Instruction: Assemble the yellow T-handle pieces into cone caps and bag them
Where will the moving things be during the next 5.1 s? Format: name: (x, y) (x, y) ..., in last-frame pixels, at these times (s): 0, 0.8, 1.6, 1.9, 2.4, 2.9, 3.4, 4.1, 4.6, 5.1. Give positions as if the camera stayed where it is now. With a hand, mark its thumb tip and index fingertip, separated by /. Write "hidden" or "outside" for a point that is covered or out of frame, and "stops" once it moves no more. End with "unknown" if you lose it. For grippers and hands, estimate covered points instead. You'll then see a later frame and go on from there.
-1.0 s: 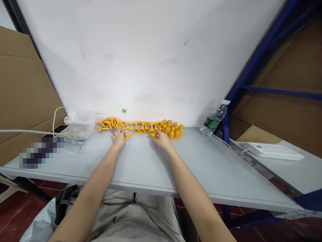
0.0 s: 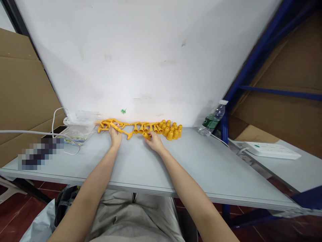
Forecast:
yellow T-handle corkscrew: (129, 135) (130, 132) (131, 132) (132, 132) (133, 131) (133, 131) (135, 131) (133, 131) stops
right hand: (146, 139)/(146, 135) (145, 137)/(143, 132) (145, 136)/(143, 131) (145, 133)/(146, 128) (148, 130)/(148, 134) (147, 132)/(147, 129) (152, 125)/(149, 133) (148, 132)/(147, 125) (148, 131)/(147, 128) (148, 128)/(150, 135)

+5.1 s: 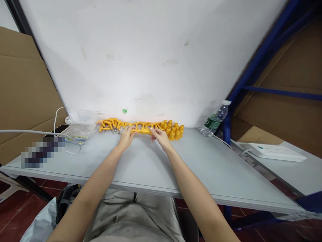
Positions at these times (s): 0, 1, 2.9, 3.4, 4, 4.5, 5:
yellow T-handle corkscrew: hidden hidden (126, 127) (128, 129) (131, 131) stops
yellow cone cap: hidden (172, 136) (170, 133) (150, 135) (144, 131) stops
left hand: (135, 131)/(136, 129) (137, 133)/(136, 125) (128, 129)/(125, 122) (131, 131)/(129, 123) (132, 132)/(132, 126) stops
right hand: (150, 128)/(152, 135) (152, 128)/(150, 131) (166, 132)/(166, 130) (148, 139)/(149, 136) (147, 134)/(143, 127) (144, 130)/(148, 132) (145, 130)/(145, 131)

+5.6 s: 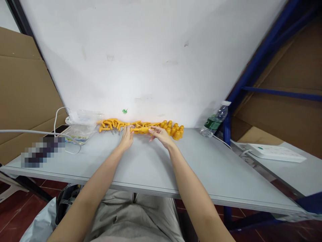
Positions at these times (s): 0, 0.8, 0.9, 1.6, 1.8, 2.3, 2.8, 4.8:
right hand: (148, 129)/(147, 128) (153, 123)/(148, 134) (150, 126)/(146, 128) (148, 128)/(146, 126) (147, 129)/(147, 127) (150, 126)/(150, 132) (148, 127)/(148, 130) (141, 129)/(143, 127)

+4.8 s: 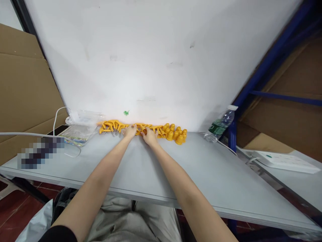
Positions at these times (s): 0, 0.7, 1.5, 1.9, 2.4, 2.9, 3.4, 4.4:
yellow T-handle corkscrew: hidden (123, 127) (124, 127) (124, 127) (125, 120) (126, 136) (128, 140) (129, 135)
yellow cone cap: hidden (180, 140) (178, 138) (176, 137) (176, 137) (164, 145) (152, 141) (146, 135)
right hand: (142, 132)/(144, 129) (143, 131)/(145, 126) (171, 132)/(170, 126) (177, 138)/(175, 136) (179, 140)/(178, 136) (164, 140)/(164, 137) (148, 144)/(153, 143) (147, 138)/(144, 133)

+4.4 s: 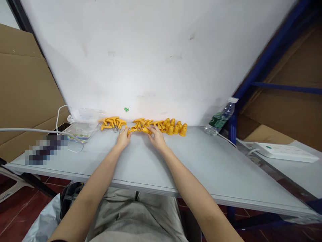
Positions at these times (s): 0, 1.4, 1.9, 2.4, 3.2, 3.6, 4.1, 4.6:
left hand: (130, 134)/(130, 128) (132, 131)/(132, 124) (131, 131)/(133, 124) (133, 131)/(135, 124) (132, 130)/(134, 124) (134, 131)/(136, 124) stops
right hand: (148, 133)/(145, 128) (148, 132)/(144, 125) (148, 128)/(148, 132) (150, 125)/(152, 137) (149, 128)/(149, 130) (152, 122)/(154, 134) (150, 129)/(149, 125) (150, 128)/(149, 124)

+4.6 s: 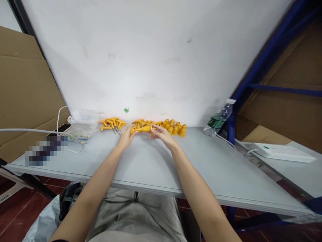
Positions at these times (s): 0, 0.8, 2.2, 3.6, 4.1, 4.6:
yellow T-handle corkscrew: (134, 130) (131, 124) hidden hidden hidden hidden
yellow cone cap: (146, 128) (139, 129) hidden hidden hidden hidden
yellow cone cap: (171, 131) (171, 131) (171, 132) (152, 136) stops
yellow T-handle corkscrew: (103, 128) (103, 128) (103, 128) (102, 125) (102, 124) (100, 122)
left hand: (136, 131)/(135, 126) (128, 127)/(128, 123) (133, 131)/(135, 129) (112, 125)/(113, 122) (111, 128)/(113, 126) (110, 126)/(112, 126)
right hand: (150, 129)/(149, 125) (141, 128)/(145, 128) (170, 134)/(166, 129) (149, 139)/(152, 139) stops

